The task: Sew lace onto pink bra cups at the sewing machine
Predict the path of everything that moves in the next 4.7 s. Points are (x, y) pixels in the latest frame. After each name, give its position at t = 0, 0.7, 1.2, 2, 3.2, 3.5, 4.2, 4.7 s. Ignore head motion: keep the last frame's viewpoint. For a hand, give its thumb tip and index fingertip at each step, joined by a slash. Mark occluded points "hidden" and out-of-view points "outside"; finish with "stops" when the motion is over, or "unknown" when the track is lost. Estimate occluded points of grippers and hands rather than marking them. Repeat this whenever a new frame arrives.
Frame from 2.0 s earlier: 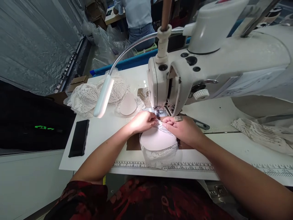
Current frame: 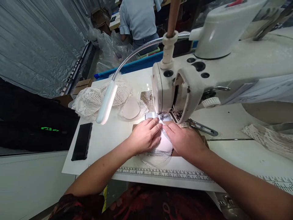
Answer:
pink bra cup with white lace: (158, 145) (155, 141) (154, 141) (152, 137) (153, 134) (152, 132) (149, 123) (148, 118)
left hand: (161, 137)/(163, 125) (156, 134)/(160, 126) (162, 136)/(160, 128) (155, 129)/(159, 122) (155, 131)/(162, 124) (154, 130)/(162, 123) (154, 125)/(157, 117) (154, 128)/(152, 129)
right hand: (172, 135)/(165, 126) (173, 129)/(165, 124) (171, 130)/(165, 125) (172, 129)/(164, 124) (170, 127)/(163, 122) (172, 130)/(163, 125) (169, 127)/(161, 122) (172, 130)/(162, 125)

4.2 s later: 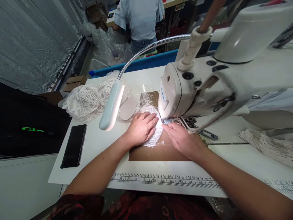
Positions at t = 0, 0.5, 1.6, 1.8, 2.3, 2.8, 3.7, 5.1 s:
pink bra cup with white lace: (151, 126) (149, 121) (148, 122) (147, 120) (147, 121) (147, 120) (147, 117) (151, 133)
left hand: (156, 129)/(159, 120) (156, 132)/(153, 133) (156, 136)/(161, 127) (153, 135)/(160, 130) (153, 138)/(162, 136) (155, 138)/(162, 137) (157, 132)/(163, 125) (162, 137)/(163, 128)
right hand: (171, 131)/(162, 126) (174, 133)/(163, 128) (174, 133)/(165, 127) (173, 137)/(163, 133) (175, 141)/(164, 140) (175, 140)/(166, 140) (174, 136)/(165, 134) (173, 135)/(165, 132)

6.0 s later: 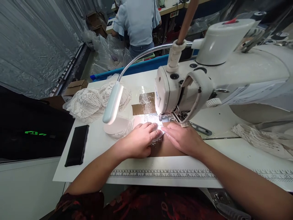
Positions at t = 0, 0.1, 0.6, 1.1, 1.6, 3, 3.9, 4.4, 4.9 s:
pink bra cup with white lace: (150, 130) (149, 125) (148, 126) (150, 128) (149, 125) (142, 114) (149, 138) (153, 151) (151, 156)
dark metal thread snips: (201, 129) (201, 129) (201, 129) (201, 129) (201, 129) (201, 129) (185, 125) (184, 131) (169, 138)
left hand: (153, 144)/(162, 131) (152, 141)/(160, 135) (153, 123)/(146, 131) (152, 140)/(155, 138) (157, 143)/(157, 138) (148, 124)/(155, 118) (152, 153)/(157, 154) (152, 141)/(151, 126) (154, 140)/(156, 138)
right hand: (169, 133)/(162, 130) (169, 132)/(162, 130) (158, 136)/(160, 124) (167, 136)/(165, 139) (173, 145)/(166, 140) (167, 132)/(159, 129) (198, 134)/(188, 125) (189, 134)/(178, 126) (166, 141)/(158, 133)

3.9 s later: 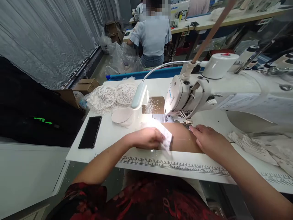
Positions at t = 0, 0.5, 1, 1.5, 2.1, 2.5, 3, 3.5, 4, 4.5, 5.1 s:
pink bra cup with white lace: (157, 132) (159, 143) (158, 146) (158, 149) (158, 152) (159, 154) (161, 152) (164, 152) stops
dark metal thread snips: (188, 126) (187, 130) (175, 132) (169, 134) (167, 135) (169, 135) (168, 133) (173, 136) stops
left hand: (158, 144)/(162, 146) (160, 134)/(159, 123) (162, 132)/(163, 133) (163, 137)/(164, 138) (166, 140)/(159, 143) (162, 141)/(164, 140) (158, 137)/(161, 129) (160, 144)/(159, 141) (165, 137)/(165, 136) (166, 138)/(166, 139) (158, 129)/(158, 136)
right hand: (199, 135)/(191, 127) (191, 133)/(182, 127) (172, 134)/(165, 129) (166, 135)/(164, 135) (164, 137)/(162, 137) (163, 137)/(160, 133) (163, 136)/(163, 134) (166, 139)/(162, 139) (171, 137)/(167, 134) (166, 136)/(164, 137) (166, 137)/(163, 137)

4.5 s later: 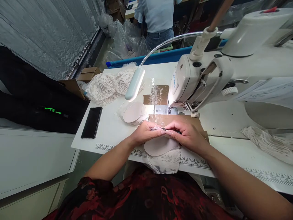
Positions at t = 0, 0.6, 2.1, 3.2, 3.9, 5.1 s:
pink bra cup with white lace: (163, 149) (163, 146) (163, 146) (189, 157) (184, 149) (183, 147)
pink bra cup with white lace: (133, 112) (133, 112) (133, 112) (146, 131) (148, 135) (157, 136)
dark metal thread snips: (170, 130) (172, 129) (171, 130) (191, 137) (171, 123) (163, 123)
left hand: (166, 132)/(167, 133) (158, 123)/(158, 129) (165, 131)/(163, 136) (150, 119)/(148, 120) (154, 127)/(157, 118) (158, 124)/(161, 124)
right hand: (167, 130)/(164, 131) (167, 131)/(164, 131) (167, 132)/(163, 130) (184, 138)/(179, 138) (164, 125)/(163, 128) (165, 128)/(162, 117)

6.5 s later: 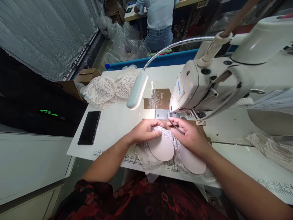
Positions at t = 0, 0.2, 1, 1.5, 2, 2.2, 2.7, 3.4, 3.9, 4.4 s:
dark metal thread snips: (177, 128) (174, 130) (171, 132) (169, 131) (168, 131) (168, 131) (168, 130) (168, 130) (168, 135) (169, 134)
left hand: (163, 134)/(165, 127) (161, 132)/(164, 126) (163, 131)/(162, 133) (163, 131)/(161, 135) (164, 132)/(161, 136) stops
right hand: (170, 129)/(167, 118) (168, 132)/(164, 120) (171, 135)/(169, 124) (171, 135)/(168, 125) (170, 135)/(167, 124) (171, 135)/(166, 124) (171, 135)/(168, 124) (171, 134)/(166, 126) (167, 134)/(168, 139) (167, 134)/(167, 137)

